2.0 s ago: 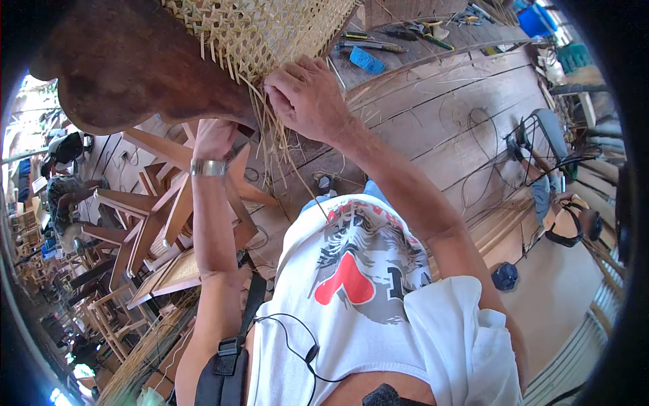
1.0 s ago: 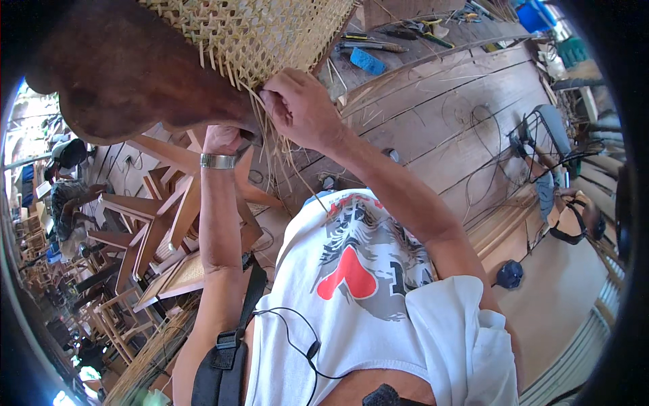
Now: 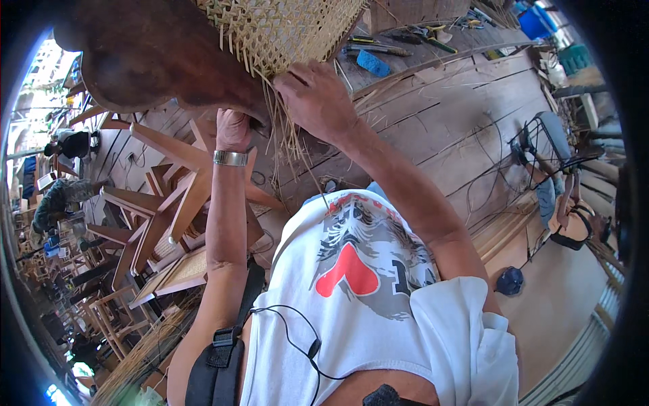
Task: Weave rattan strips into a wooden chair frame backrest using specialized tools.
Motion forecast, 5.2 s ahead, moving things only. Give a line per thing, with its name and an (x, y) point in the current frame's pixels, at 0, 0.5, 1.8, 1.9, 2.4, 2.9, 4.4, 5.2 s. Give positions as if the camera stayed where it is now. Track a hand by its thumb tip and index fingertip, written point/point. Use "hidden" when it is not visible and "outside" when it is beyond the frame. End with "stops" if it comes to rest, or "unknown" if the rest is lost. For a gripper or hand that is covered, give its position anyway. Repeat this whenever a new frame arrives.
left hand: (245, 97)/(240, 79) (247, 96)/(244, 81) (256, 89)/(257, 73) (258, 91)/(260, 75) (264, 90)/(260, 73) (263, 86)/(260, 71) (270, 97)/(267, 89) (268, 97)/(268, 87)

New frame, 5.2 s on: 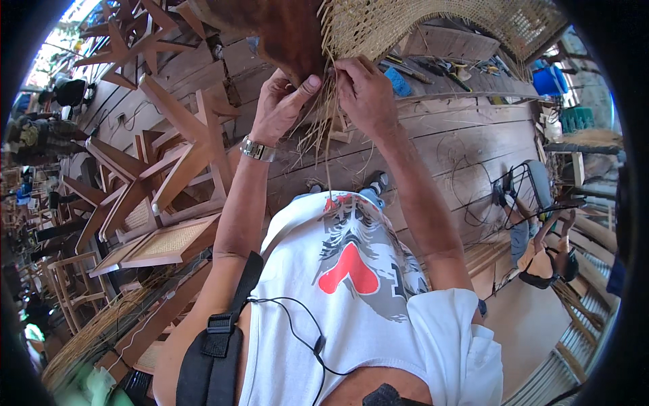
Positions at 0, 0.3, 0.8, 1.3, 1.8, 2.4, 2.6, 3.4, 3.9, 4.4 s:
left hand: (317, 80)/(315, 71) (317, 80)/(318, 73) (318, 82)/(316, 74) (319, 85)/(315, 72) (295, 71)/(302, 61) (293, 77)/(301, 63) (293, 76)/(297, 62) (288, 65)/(290, 53) (267, 48)/(283, 36) (280, 61)/(289, 48)

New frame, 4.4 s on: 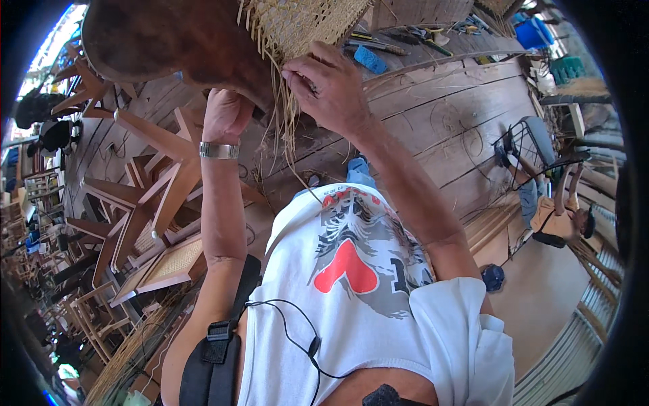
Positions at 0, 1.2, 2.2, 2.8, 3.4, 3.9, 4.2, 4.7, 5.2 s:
long rattan strip: (286, 144) (286, 144) (286, 144) (286, 144) (286, 144) (286, 144) (286, 144) (286, 144) (259, 85)
short rattan strip: (281, 73) (279, 64) (280, 70) (278, 88) (277, 86) (275, 72) (268, 67) hidden hidden
left hand: (235, 70)/(243, 54) (253, 63)/(252, 47) (246, 73)/(247, 59) (211, 75)/(227, 64) (206, 74)/(221, 67) (223, 53)/(236, 49) (226, 48)/(237, 47) (227, 94)/(229, 100) (275, 81)/(256, 76)
right hand: (289, 74)/(292, 70) (287, 69)/(285, 61) (286, 80)/(289, 60) (283, 114)/(282, 90) (283, 104)/(282, 71) (281, 77)/(290, 69) (272, 69)/(284, 64) (286, 100)/(289, 85) (279, 136)/(262, 122)

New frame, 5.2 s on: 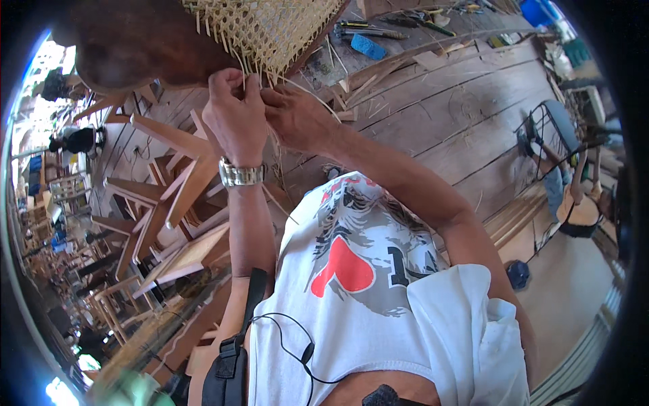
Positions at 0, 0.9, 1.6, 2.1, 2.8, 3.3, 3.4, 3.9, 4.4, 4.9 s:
long rattan strip: (244, 81) (231, 103) (236, 111) (232, 117) (240, 117) (247, 117) (248, 117) (273, 127) stops
short rattan strip: hidden hidden hidden hidden (252, 69) (240, 74) (243, 65) (266, 53) (254, 61) (250, 58)
left hand: (254, 76)/(237, 74) (229, 124)/(226, 122) (231, 146)/(231, 146) (229, 151)/(230, 153) (242, 160)/(245, 159) (257, 160)/(259, 160) (258, 159)/(261, 159) (246, 149)/(251, 145) (230, 77)/(233, 62) (229, 63)/(236, 54)
right hand: (270, 126)/(252, 115) (265, 110)/(258, 108) (269, 108)/(265, 102) (266, 89)/(258, 86) (274, 87)/(265, 87) (261, 72)/(261, 66) (264, 65)/(262, 61) (280, 51)/(285, 48) (265, 66)/(265, 60) (262, 69)/(257, 61)

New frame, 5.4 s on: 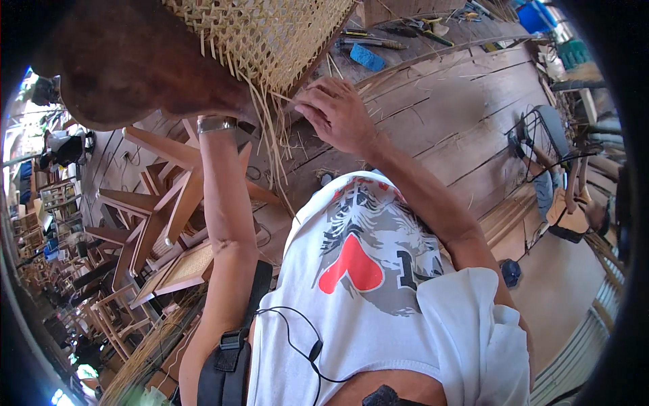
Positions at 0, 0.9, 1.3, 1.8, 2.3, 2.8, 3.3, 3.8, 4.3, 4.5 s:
long rattan strip: (274, 147) (274, 147) (274, 147) (274, 147) (246, 103) (235, 101) (234, 103) (230, 103) (278, 136) (317, 179)
short rattan strip: (283, 97) (340, 129) hidden hidden hidden hidden hidden hidden hidden hidden
left hand: (199, 65)/(211, 57) (198, 128)/(206, 130) (242, 113)/(232, 128) (245, 115)/(239, 115) (245, 119)/(246, 116) (227, 120)/(221, 128) (231, 122)/(228, 131) (228, 122)/(225, 131) (285, 152)/(283, 145) (303, 180)/(298, 173)
right hand: (300, 111)/(299, 100) (349, 129)/(350, 125) (343, 148)/(342, 145) (298, 110)/(293, 108) (249, 86)/(257, 92) (255, 71)/(269, 63) (253, 69)/(266, 63) (253, 84)/(265, 82) (295, 158)/(266, 133) (309, 156)/(290, 139)

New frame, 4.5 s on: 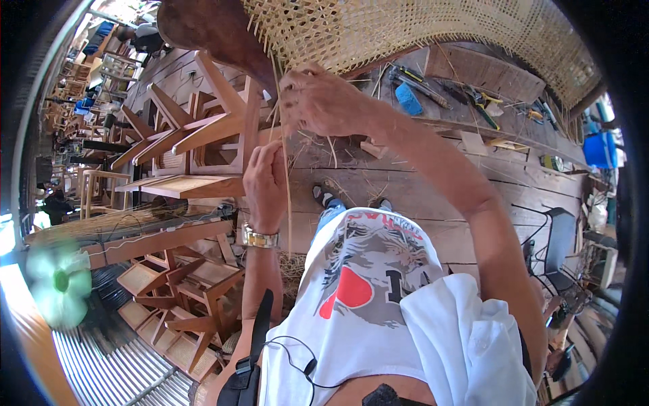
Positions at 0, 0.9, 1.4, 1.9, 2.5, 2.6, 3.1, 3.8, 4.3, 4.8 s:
long rattan strip: (285, 152) (291, 138) (274, 67) (265, 69) (262, 73) (261, 73) (275, 87) (273, 71) (278, 71) (273, 67)
left hand: (278, 150)/(278, 144) (275, 70)/(282, 77) (274, 73)/(269, 77) (273, 79)/(270, 82) (274, 92)/(268, 77) (271, 88)/(264, 77) (307, 91)/(315, 97) (285, 81)/(271, 87) (282, 78)/(272, 88) (269, 74)/(270, 86)
right hand: (293, 135)/(286, 117) (308, 149)/(303, 143) (309, 144)/(293, 137) (381, 109)/(381, 105) (434, 116)/(443, 105) (431, 119)/(439, 107) (365, 99)/(366, 91) (298, 65)/(305, 71) (308, 60)/(313, 57) (310, 59)/(317, 59)

